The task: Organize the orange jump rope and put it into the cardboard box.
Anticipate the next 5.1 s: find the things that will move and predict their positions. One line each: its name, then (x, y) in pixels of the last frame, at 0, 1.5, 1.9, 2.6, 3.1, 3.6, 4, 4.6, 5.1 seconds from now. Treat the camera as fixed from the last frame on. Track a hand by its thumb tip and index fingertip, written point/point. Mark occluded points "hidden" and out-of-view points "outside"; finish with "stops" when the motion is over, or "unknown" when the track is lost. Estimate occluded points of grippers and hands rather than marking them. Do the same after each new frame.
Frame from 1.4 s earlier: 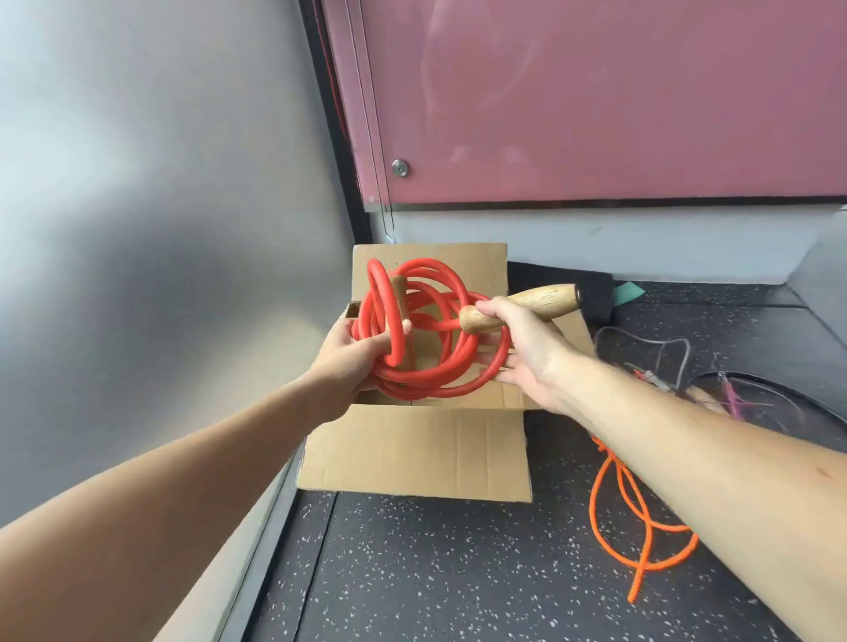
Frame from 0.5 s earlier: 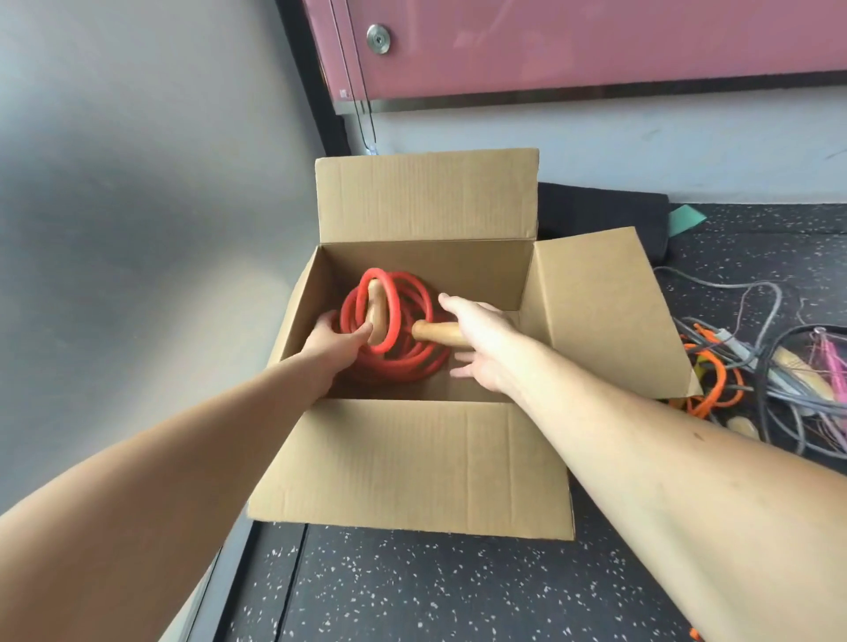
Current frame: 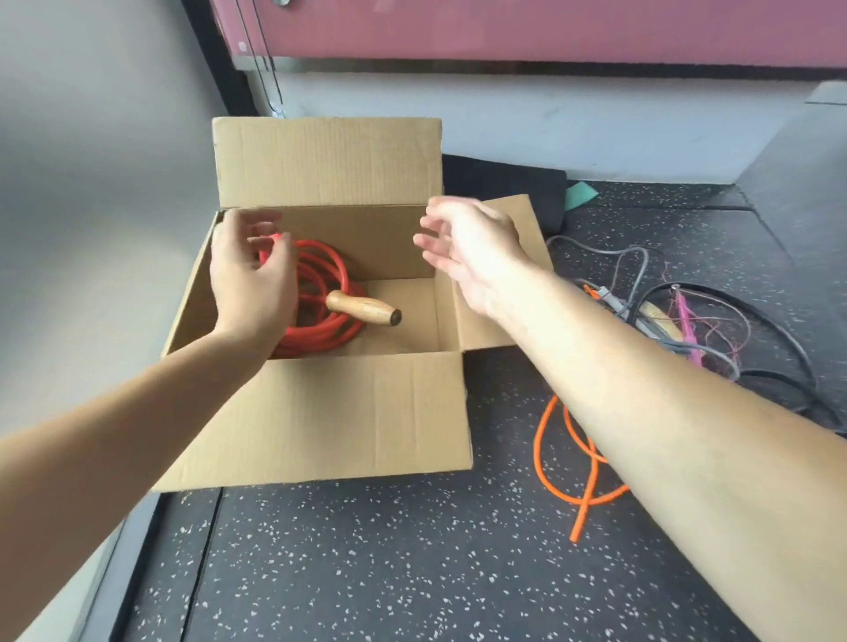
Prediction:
orange jump rope with yellow handle: (580, 457) outside hidden hidden hidden hidden (846, 109) hidden hidden
left hand: (284, 234)/(280, 220) (656, 556)/(660, 312) unknown
right hand: (433, 215)/(426, 207) outside unknown

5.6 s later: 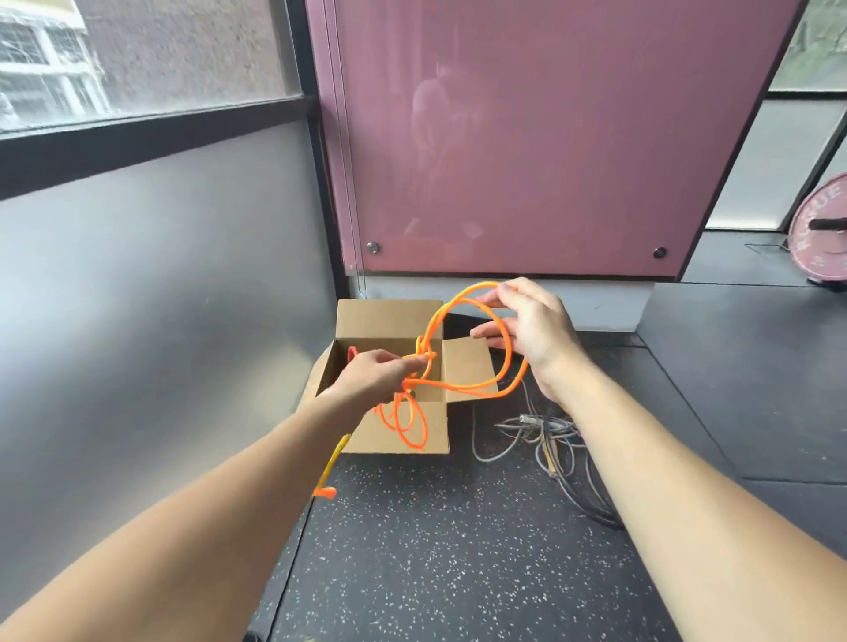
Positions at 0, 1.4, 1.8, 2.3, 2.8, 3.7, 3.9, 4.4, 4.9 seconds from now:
orange jump rope with yellow handle: (430, 364) (489, 404) (486, 433) (533, 408) (521, 407) (487, 416) (474, 401) (487, 385) (487, 370)
left hand: (427, 350)/(410, 363) (450, 271)/(490, 335) (423, 302)/(442, 320) (446, 344)/(435, 301) (472, 325)/(478, 350) (521, 357)/(498, 378) (469, 296)/(482, 328) (451, 296)/(454, 339) (445, 276)/(449, 316)
right hand: (501, 291)/(486, 306) (486, 304)/(453, 320) (513, 333)/(502, 321) (568, 266)/(559, 266) (606, 252)/(588, 245) (540, 268)/(520, 285) (477, 327)/(479, 345) (505, 367)/(473, 347) (494, 305)/(497, 309)

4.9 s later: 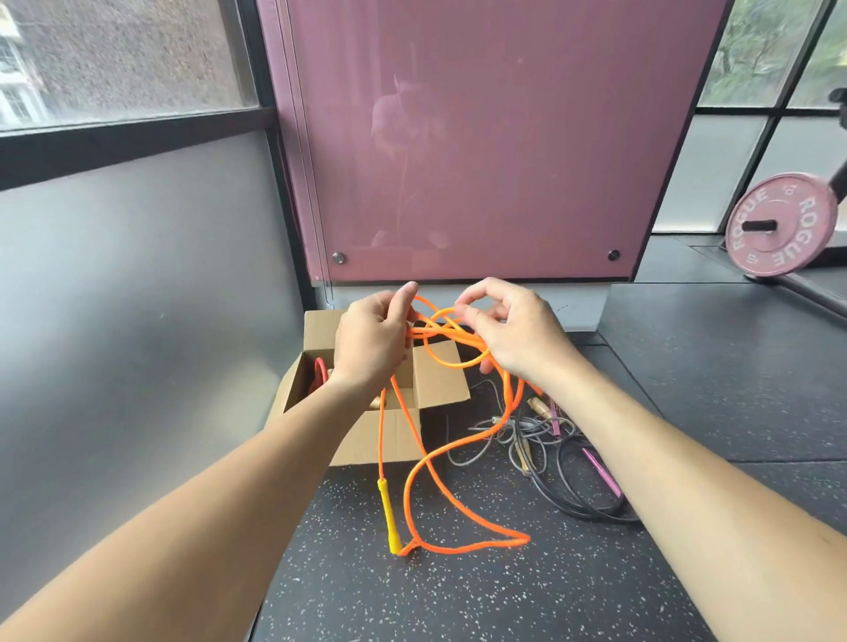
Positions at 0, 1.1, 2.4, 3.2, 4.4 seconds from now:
orange jump rope with yellow handle: (453, 371) (460, 331) (548, 426) (396, 432) (453, 450)
left hand: (408, 280)/(413, 320) (428, 292)/(429, 326) (525, 374)/(513, 378) (334, 243)/(373, 250) (446, 328)/(435, 357)
right hand: (456, 306)/(460, 310) (528, 283)/(518, 263) (577, 301)/(562, 302) (412, 340)/(411, 372) (457, 314)/(474, 271)

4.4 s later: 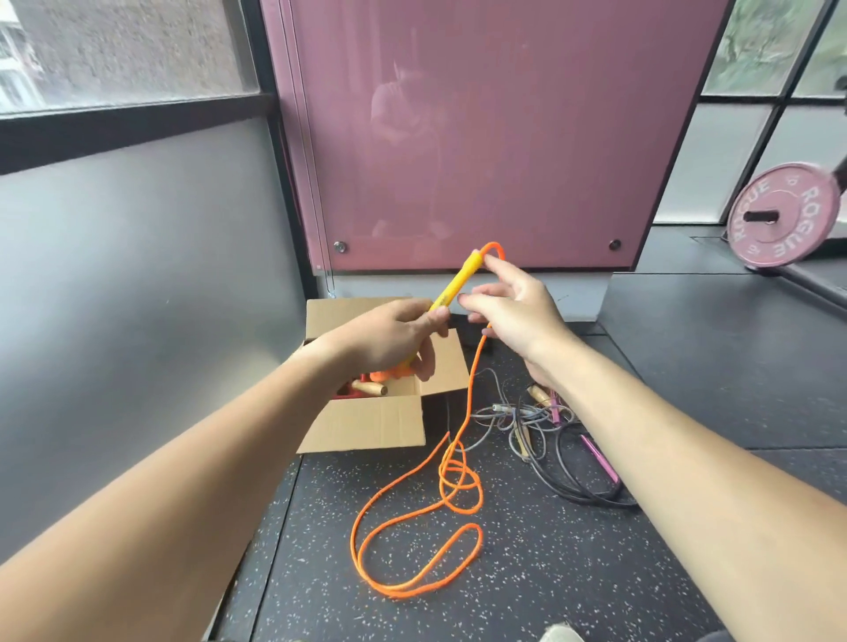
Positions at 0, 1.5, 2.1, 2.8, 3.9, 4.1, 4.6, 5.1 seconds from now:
orange jump rope with yellow handle: (457, 430) (467, 409) (486, 358) (409, 390) (434, 335) (418, 358) (418, 341) (452, 320)
left hand: (450, 311)/(439, 341) (425, 275)/(439, 322) (458, 268)/(420, 319) (303, 208)/(326, 254) (364, 193)/(384, 235) (339, 204)/(374, 228) (397, 294)/(381, 343) (430, 321)/(421, 345)
right hand: (461, 298)/(477, 255) (411, 313)/(442, 315) (489, 237)/(531, 263) (391, 351)/(419, 374) (437, 362)/(441, 358) (438, 404)/(417, 399) (439, 305)/(451, 334) (520, 260)/(515, 274)

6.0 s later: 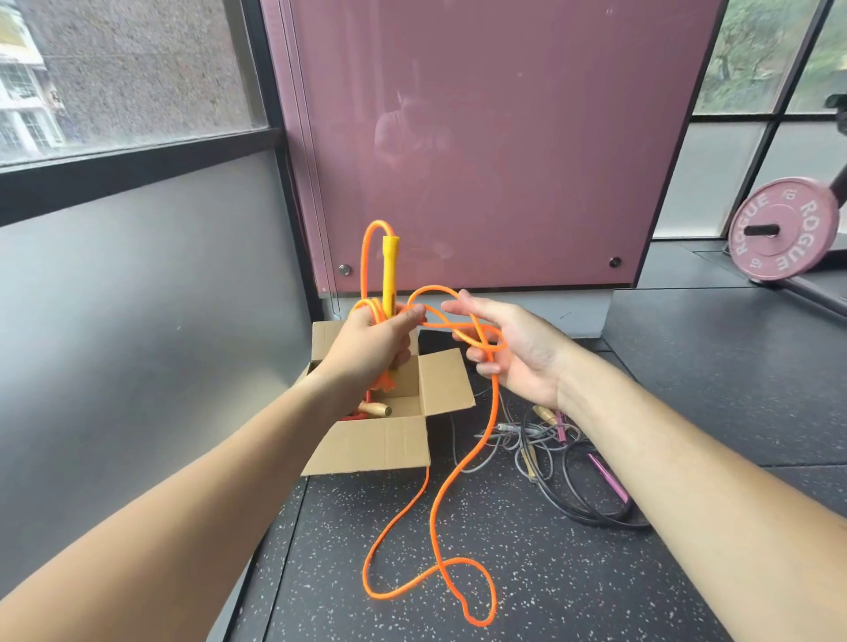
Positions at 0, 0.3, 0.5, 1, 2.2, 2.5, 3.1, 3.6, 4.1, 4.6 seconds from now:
orange jump rope with yellow handle: (443, 331) (432, 323) (431, 323) (430, 309) (431, 341) (423, 333) (440, 356) (413, 341) (421, 357) (428, 351)
left hand: (415, 302)/(414, 327) (402, 310)/(405, 334) (401, 308)/(404, 324) (407, 308)/(411, 321) (464, 338)/(441, 356) (452, 332)/(448, 341) (457, 348)/(450, 351) (420, 325)/(411, 336) (422, 354)/(414, 360) (434, 311)/(428, 317)
right hand: (458, 300)/(445, 316) (483, 308)/(486, 325) (478, 297)/(467, 318) (515, 285)/(506, 315) (473, 299)/(465, 313) (470, 289)/(458, 299) (532, 268)/(512, 266) (473, 298)/(466, 301) (567, 257)/(555, 262) (444, 299)/(440, 316)

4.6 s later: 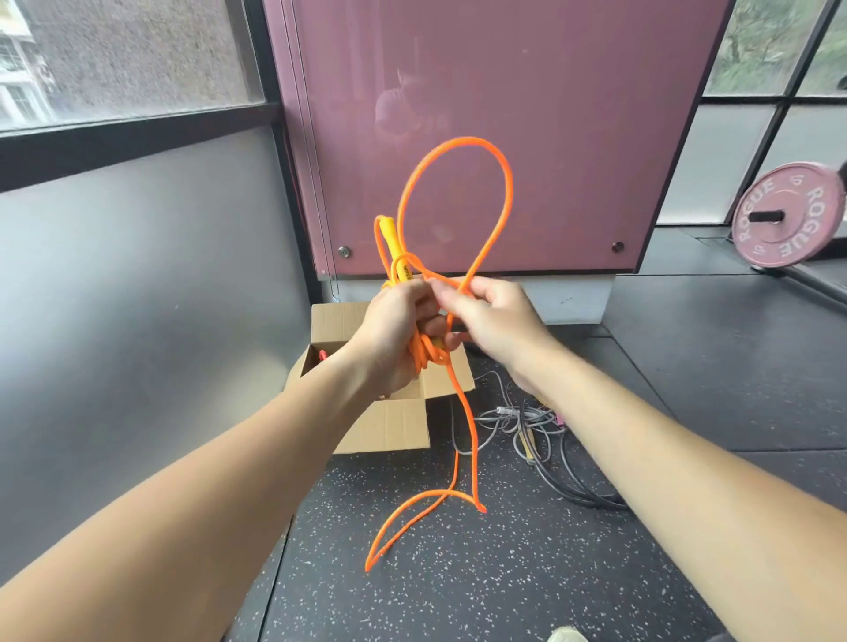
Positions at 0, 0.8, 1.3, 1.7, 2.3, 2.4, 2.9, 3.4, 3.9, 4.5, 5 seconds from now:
orange jump rope with yellow handle: (430, 331) (389, 347) (390, 363) (401, 366) (406, 370) (393, 366) (387, 381) (383, 371) (407, 380) (391, 339) (407, 367)
left hand: (437, 291)/(430, 296) (382, 328)/(372, 332) (383, 343)/(371, 344) (395, 365)/(403, 373) (405, 348)/(418, 361) (386, 351)/(395, 361) (405, 344)/(410, 366) (382, 356)/(390, 374) (425, 368)/(419, 385) (390, 335)/(390, 347) (423, 342)/(398, 357)
right hand: (447, 278)/(442, 296) (531, 332)/(555, 266) (413, 364)/(418, 383) (559, 358)/(545, 354) (447, 341)/(430, 328) (511, 309)/(501, 307) (416, 385)/(384, 320) (556, 346)/(565, 353) (424, 333)/(421, 332) (583, 326)/(585, 347) (445, 340)/(439, 353)

